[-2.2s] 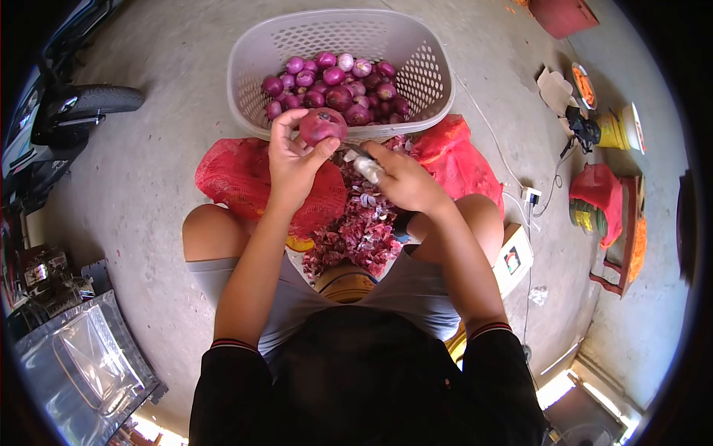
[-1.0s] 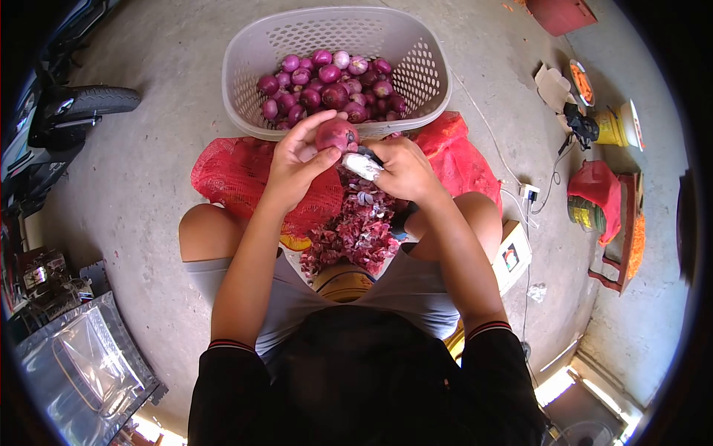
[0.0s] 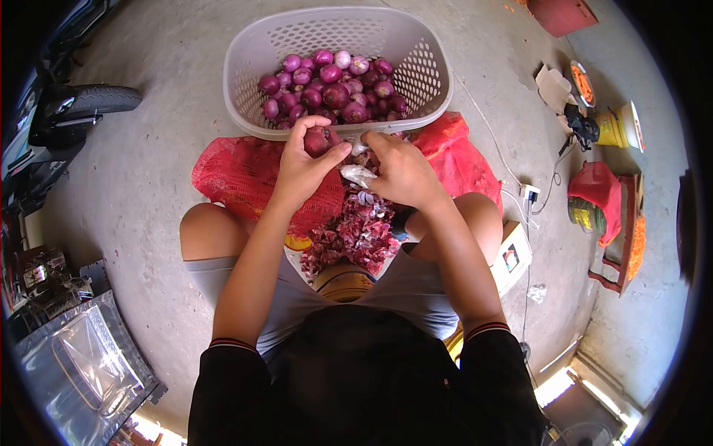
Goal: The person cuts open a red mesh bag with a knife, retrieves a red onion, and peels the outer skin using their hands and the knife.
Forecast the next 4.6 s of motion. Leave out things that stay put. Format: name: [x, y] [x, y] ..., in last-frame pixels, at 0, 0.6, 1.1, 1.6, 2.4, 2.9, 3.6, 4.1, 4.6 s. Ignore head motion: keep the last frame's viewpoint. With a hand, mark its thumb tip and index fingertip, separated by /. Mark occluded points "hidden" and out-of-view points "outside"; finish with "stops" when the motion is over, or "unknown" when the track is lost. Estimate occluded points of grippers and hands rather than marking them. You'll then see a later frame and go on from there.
red onion: [321, 142] [334, 159] [340, 159] [330, 135] [327, 130] [324, 128] [325, 130] [328, 135] [328, 140]
small dark knife: [370, 159] [378, 159] [389, 153] [376, 135] [358, 145] [353, 137] [349, 140] [346, 140] [341, 143]
left hand: [343, 149]/[330, 124] [355, 167]/[355, 154] [332, 160]/[353, 140] [322, 131]/[328, 110] [344, 149]/[325, 115] [341, 147]/[325, 118] [335, 142]/[318, 117] [323, 133]/[312, 122] [307, 129]/[322, 129]
right hand: [356, 174]/[368, 147] [372, 183]/[375, 160] [378, 174]/[381, 152] [376, 158]/[377, 117] [367, 169]/[365, 141] [361, 160]/[363, 133] [354, 163]/[358, 138] [348, 163]/[356, 143] [342, 165]/[351, 148]

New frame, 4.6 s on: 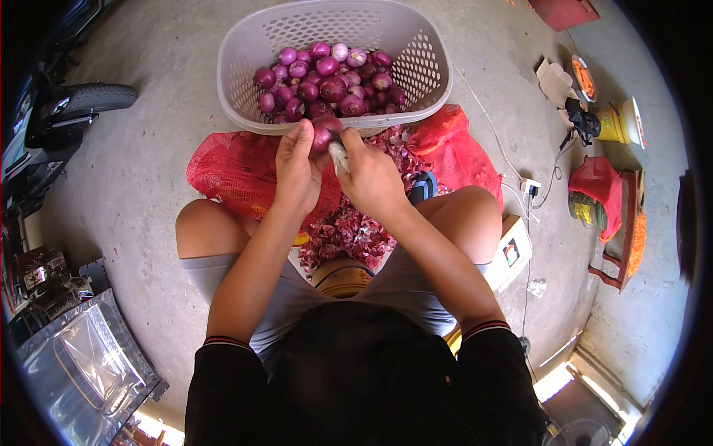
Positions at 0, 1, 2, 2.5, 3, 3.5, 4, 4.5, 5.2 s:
small dark knife: [336, 137] [331, 143] [370, 139] [365, 143] [366, 146] [361, 150] [360, 158] [359, 152] [363, 148]
left hand: [301, 123]/[317, 123] [293, 126]/[319, 129] [296, 113]/[308, 102] [333, 132]/[338, 109] [336, 135]/[342, 113] [337, 139]/[341, 114] [331, 135]/[337, 110] stops
right hand: [337, 160]/[347, 142] [335, 167]/[343, 147] [383, 160]/[369, 133] [357, 162]/[364, 149] [357, 164]/[361, 151] [359, 171]/[354, 156] [357, 177]/[356, 159] [356, 171]/[355, 154] [358, 164]/[366, 149]

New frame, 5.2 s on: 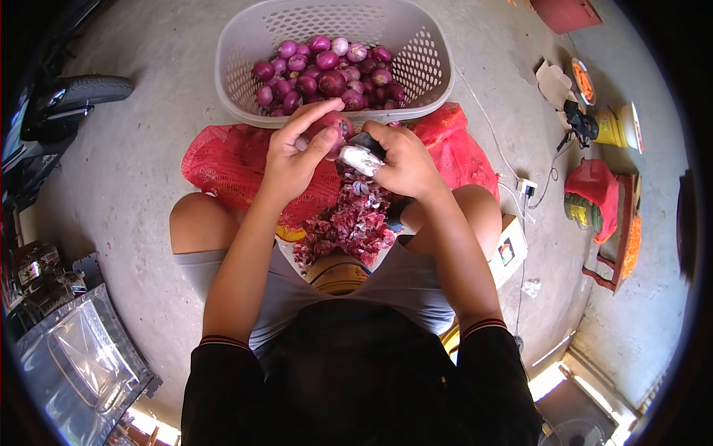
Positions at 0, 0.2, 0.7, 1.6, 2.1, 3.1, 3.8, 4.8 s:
left hand: [335, 131]/[338, 103] [337, 132]/[338, 102] [336, 132]/[336, 102] [336, 132]/[335, 102] [324, 122]/[324, 89] [338, 139]/[343, 104] [331, 129]/[342, 103] [319, 122]/[333, 107]
right hand: [359, 159]/[367, 144] [361, 162]/[358, 144] [357, 165]/[356, 149] [355, 164]/[355, 149] [359, 162]/[366, 140] [364, 168]/[358, 149] [361, 161]/[366, 140] [367, 159]/[366, 112]

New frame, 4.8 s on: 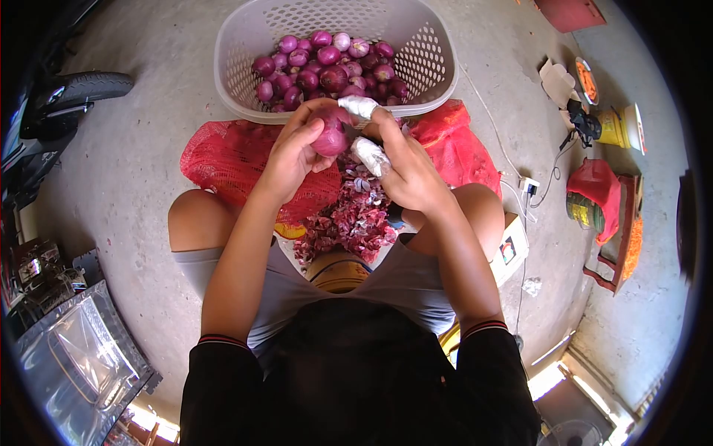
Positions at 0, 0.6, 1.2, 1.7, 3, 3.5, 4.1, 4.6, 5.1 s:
red onion: [331, 133] [332, 135] [331, 135] [328, 140] [334, 148] [339, 154] [339, 151] [338, 152] [333, 142]
small dark knife: [359, 133] [354, 131] [355, 132] [352, 130] [370, 142] [370, 140] [371, 138] [368, 137] hidden
left hand: [319, 118]/[333, 103] [320, 120]/[337, 105] [324, 121]/[339, 106] [315, 122]/[339, 113] [318, 116]/[344, 120] [321, 121]/[350, 125] [324, 123]/[344, 124] [322, 119]/[343, 126] [352, 157]/[341, 128]
right hand: [369, 156]/[368, 108] [357, 154]/[361, 111] [357, 154]/[362, 114] [356, 153]/[352, 119] [361, 160]/[356, 122] [356, 137]/[352, 116] [370, 160]/[359, 116] [365, 157]/[359, 119] [375, 175]/[373, 116]

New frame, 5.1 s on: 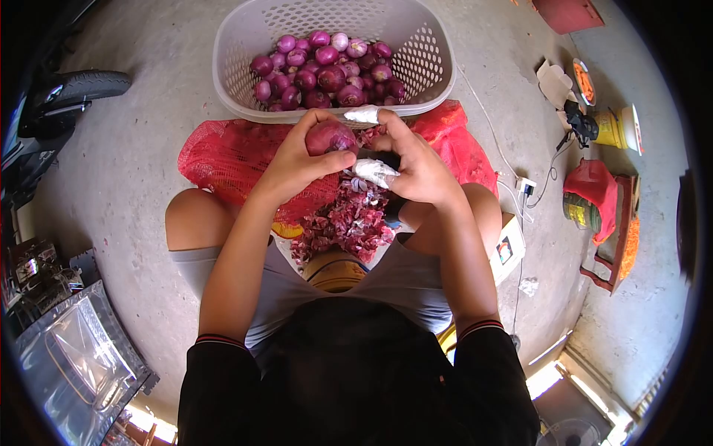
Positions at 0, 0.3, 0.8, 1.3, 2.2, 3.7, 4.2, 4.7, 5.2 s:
red onion: [331, 140] [330, 144] [336, 153] [339, 158] [341, 150] [337, 132] stops
left hand: [350, 156]/[339, 127] [350, 168]/[339, 130] [346, 187]/[346, 128] [344, 193]/[350, 132] [350, 165]/[353, 131] [348, 157]/[344, 104] stops
right hand: [373, 174]/[371, 115] [385, 175]/[376, 119] [371, 166]/[366, 124] [367, 156]/[360, 131] [368, 163]/[364, 130] [364, 152]/[365, 117] [366, 149]/[372, 111] [363, 150]/[370, 116] [362, 139]/[364, 120]

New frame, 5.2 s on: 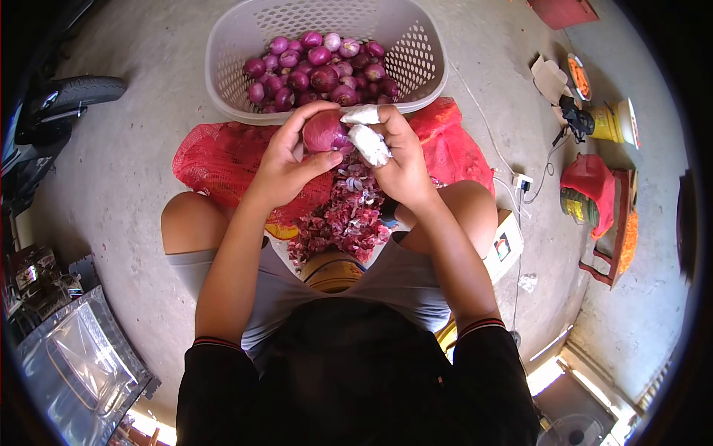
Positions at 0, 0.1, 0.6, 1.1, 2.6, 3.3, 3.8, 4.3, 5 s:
left hand: [342, 157]/[334, 106] [342, 160]/[336, 107] [340, 158]/[332, 104] [343, 160]/[335, 105] [338, 155]/[327, 100] [345, 163]/[336, 107] [337, 158]/[326, 97] [345, 163]/[324, 110] [337, 164]/[320, 109]
right hand: [353, 138]/[354, 119] [355, 134]/[355, 119] [360, 156]/[364, 113] [352, 149]/[360, 112] [357, 153]/[363, 118] [355, 131]/[357, 112] [371, 127]/[370, 106] [348, 151]/[351, 112] [354, 161]/[357, 122]

